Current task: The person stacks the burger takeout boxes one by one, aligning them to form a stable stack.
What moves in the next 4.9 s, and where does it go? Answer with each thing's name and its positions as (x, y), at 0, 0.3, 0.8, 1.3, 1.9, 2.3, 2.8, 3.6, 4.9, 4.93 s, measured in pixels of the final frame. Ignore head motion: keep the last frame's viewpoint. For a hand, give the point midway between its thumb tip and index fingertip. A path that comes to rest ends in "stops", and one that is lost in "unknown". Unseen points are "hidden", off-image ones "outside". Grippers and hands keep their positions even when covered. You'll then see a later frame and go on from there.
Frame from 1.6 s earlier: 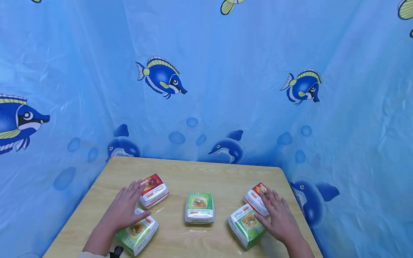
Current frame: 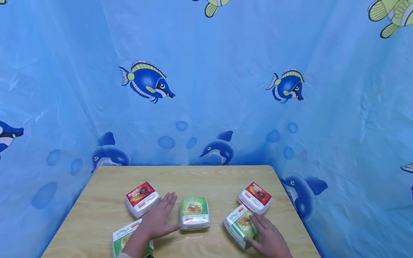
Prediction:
green and white burger box: (241, 226) (240, 225) (236, 225) (236, 223) (237, 222) (237, 222) (236, 218) (229, 201) (207, 202) (208, 202)
left hand: (182, 210) (188, 212) (191, 215) stops
right hand: (249, 228) (246, 227) (243, 226) (239, 225) (243, 226) (242, 225) (243, 221) (240, 203) (217, 203) (217, 203)

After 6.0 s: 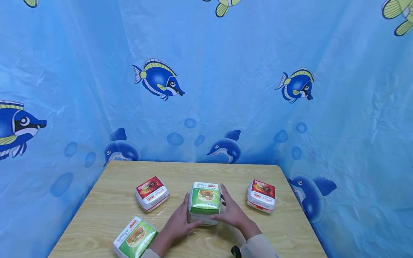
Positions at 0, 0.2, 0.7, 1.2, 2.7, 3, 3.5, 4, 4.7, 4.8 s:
right hand: (218, 199) (219, 202) (218, 201) (219, 203) (234, 201) (231, 205) (229, 206) (237, 199) (264, 188) (264, 190)

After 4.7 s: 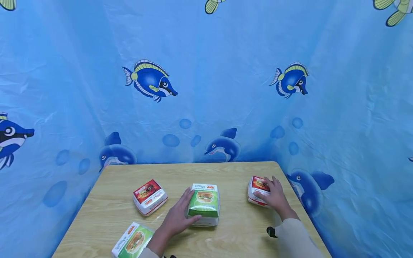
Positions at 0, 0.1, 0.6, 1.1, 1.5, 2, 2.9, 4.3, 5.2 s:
red and white burger box: (261, 191) (260, 192) (255, 199) (254, 201) (253, 199) (250, 200) (248, 194) (240, 182) (226, 184)
right hand: (263, 185) (262, 188) (259, 198) (258, 204) (258, 201) (257, 202) (256, 197) (249, 184) (236, 187)

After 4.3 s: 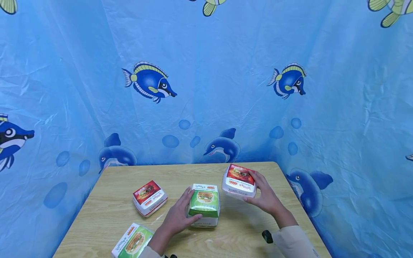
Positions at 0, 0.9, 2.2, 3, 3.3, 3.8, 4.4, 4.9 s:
red and white burger box: (239, 181) (226, 184) (208, 192) (206, 193) stops
right hand: (248, 184) (235, 187) (217, 193) (219, 194) (220, 197) stops

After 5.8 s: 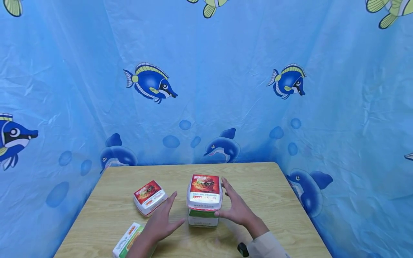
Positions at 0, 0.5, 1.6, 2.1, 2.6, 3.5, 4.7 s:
green and white burger box: (130, 240) (142, 242) (149, 236) (156, 230) (164, 227) (166, 210) (171, 181)
left hand: (184, 206) (157, 216) (151, 227) (159, 226) (161, 224) (162, 212) (165, 180)

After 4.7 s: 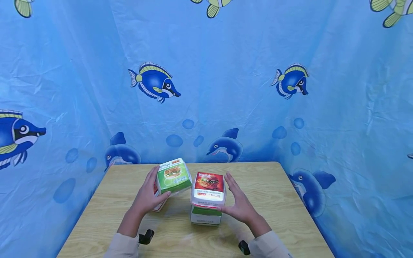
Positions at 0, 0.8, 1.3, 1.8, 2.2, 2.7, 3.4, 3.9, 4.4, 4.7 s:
green and white burger box: (174, 178) (178, 167) (185, 165) (199, 169) (203, 171) (205, 172) stops
left hand: (168, 178) (172, 168) (178, 166) (192, 169) (198, 170) (198, 171) (198, 170) (199, 170) stops

